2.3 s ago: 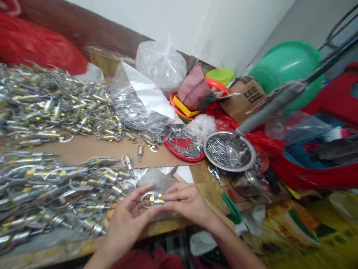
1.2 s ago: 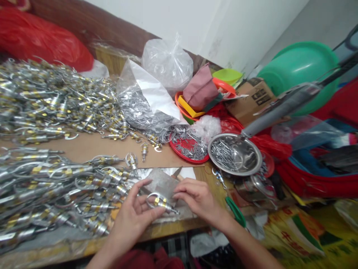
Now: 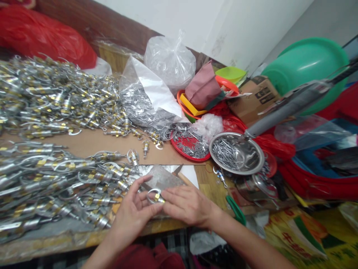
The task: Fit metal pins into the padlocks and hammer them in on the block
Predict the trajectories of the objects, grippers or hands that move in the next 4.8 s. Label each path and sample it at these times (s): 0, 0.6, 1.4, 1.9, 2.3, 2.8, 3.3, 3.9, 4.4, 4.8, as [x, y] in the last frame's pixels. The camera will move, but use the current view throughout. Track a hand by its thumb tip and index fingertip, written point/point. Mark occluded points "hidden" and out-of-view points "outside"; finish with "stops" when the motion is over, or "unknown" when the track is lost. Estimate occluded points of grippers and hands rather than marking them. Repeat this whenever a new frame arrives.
silver and brass padlock: [159, 197] [161, 198] [131, 190] hidden hidden hidden hidden hidden hidden hidden
silver and brass padlock: [146, 148] [146, 148] [146, 148] [146, 148] [146, 145] [159, 175] [163, 192] [158, 189] [158, 191] [158, 195]
left hand: [163, 202]/[150, 178] [164, 201]/[150, 177] [148, 199]/[133, 175] unknown
right hand: [166, 209]/[162, 210] [197, 190]/[194, 185] [203, 197]/[200, 183] [193, 169]/[188, 166] [181, 146]/[181, 143] [188, 144]/[184, 139] [175, 161]/[177, 149] [169, 189]/[166, 171] [172, 192]/[164, 179] [168, 205]/[164, 195]

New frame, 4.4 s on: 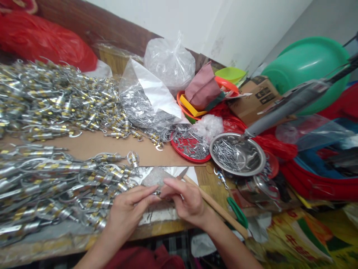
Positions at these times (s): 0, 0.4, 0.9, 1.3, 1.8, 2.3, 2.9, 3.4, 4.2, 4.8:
silver and brass padlock: [158, 193] [159, 197] [159, 195] [160, 200] [158, 203] [159, 203] [163, 206] [162, 201] stops
left hand: [155, 196]/[161, 193] [155, 194]/[158, 192] [153, 195]/[155, 196] [156, 197]/[160, 198] [154, 196]/[155, 198] [158, 193]/[158, 189] [163, 207]/[151, 181] [164, 202]/[150, 177] stops
right hand: [173, 194]/[164, 181] [168, 207]/[164, 197] [171, 204]/[161, 196] [163, 205]/[159, 196] [168, 219]/[159, 212] [167, 209]/[158, 200] [193, 145]/[190, 142] [185, 151]/[182, 149] [169, 211]/[168, 209] [169, 212]/[172, 210]

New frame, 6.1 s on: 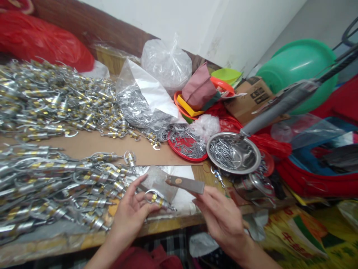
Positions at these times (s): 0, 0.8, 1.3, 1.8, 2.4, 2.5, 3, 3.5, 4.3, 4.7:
silver and brass padlock: [158, 200] [158, 201] [159, 196] [155, 191] [159, 196] [160, 196] [158, 200] [157, 201] stops
left hand: [160, 201]/[146, 175] [155, 202]/[158, 199] [155, 196]/[158, 191] [154, 194]/[158, 187] [156, 196]/[159, 199] [156, 197]/[160, 199] [159, 204]/[152, 181] [162, 200]/[141, 174] [161, 201]/[140, 172] [161, 201]/[141, 171]
right hand: [199, 204]/[189, 188] [190, 166]/[185, 163] [182, 145]/[181, 143] [157, 193]/[155, 193] [174, 203]/[160, 200] [175, 202]/[160, 199] [168, 191]/[165, 187] [185, 142]/[183, 135] [161, 196]/[153, 198] [168, 196]/[158, 199]

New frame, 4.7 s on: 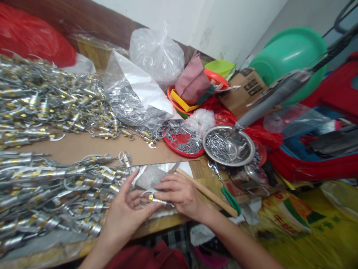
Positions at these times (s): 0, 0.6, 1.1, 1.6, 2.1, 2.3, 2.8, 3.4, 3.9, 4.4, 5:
wooden-handled hammer: [204, 191] [202, 190] [197, 207] [203, 193] stops
silver and brass padlock: [154, 199] [155, 198] [156, 199] [158, 200] [156, 202] [155, 199] [151, 197] [157, 204] [157, 208] [156, 199] [157, 197]
left hand: [161, 200]/[137, 172] [161, 201]/[138, 171] [161, 203]/[138, 171] [160, 203]/[154, 190] [149, 201]/[151, 202] [150, 199]/[154, 199] [151, 198]/[148, 175] [152, 208]/[152, 206] [154, 205]/[156, 210] [158, 201]/[147, 180] [159, 202]/[144, 183]
right hand: [167, 195]/[157, 198] [189, 185]/[187, 178] [195, 206]/[177, 192] [191, 185]/[187, 174] [177, 141]/[172, 139] [176, 141]/[172, 136] [153, 195]/[151, 196] [169, 211]/[159, 212] [168, 209]/[159, 210] [177, 148]/[173, 145] [176, 147]/[173, 147]

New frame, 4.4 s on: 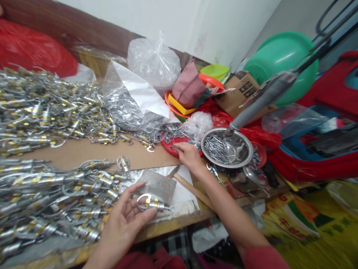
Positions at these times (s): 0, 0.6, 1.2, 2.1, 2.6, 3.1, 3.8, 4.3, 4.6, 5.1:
wooden-handled hammer: [201, 197] [201, 197] [201, 197] [201, 197] [196, 190] [191, 206] [188, 189] [194, 190] stops
silver and brass padlock: [153, 203] [154, 201] [151, 202] [154, 202] [153, 202] [152, 201] outside hidden hidden hidden
silver and brass padlock: hidden hidden hidden hidden hidden hidden hidden hidden [58, 123] [152, 185]
left hand: [154, 205]/[144, 185] [155, 206]/[141, 188] [155, 206]/[140, 189] [155, 206]/[141, 188] [155, 206]/[141, 187] [154, 207]/[142, 187] [6, 138]/[6, 142] unknown
right hand: [175, 151]/[171, 149] [174, 151]/[171, 151] [146, 194]/[144, 193] [177, 176]/[173, 173] [198, 196]/[190, 180] [194, 207]/[182, 192] [186, 186]/[185, 179] [187, 149]/[184, 147] [171, 144]/[168, 139] [180, 146]/[179, 147]

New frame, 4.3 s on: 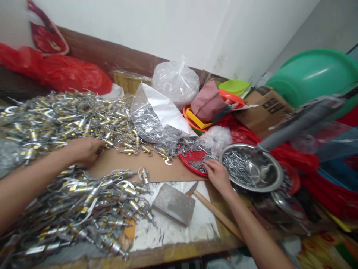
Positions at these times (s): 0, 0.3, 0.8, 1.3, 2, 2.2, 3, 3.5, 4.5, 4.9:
silver and brass padlock: hidden [100, 136] [175, 203] [176, 212] [175, 216] [177, 219] [176, 226] [177, 222] [178, 215] [175, 210]
right hand: [206, 165]/[202, 162] [188, 158]/[186, 152] [198, 161]/[196, 161] [188, 181]/[184, 183] [177, 218]/[181, 204] [184, 230]/[178, 224] [190, 242]/[178, 238] [182, 236]/[177, 229] [184, 213]/[177, 212] [184, 208]/[176, 208]

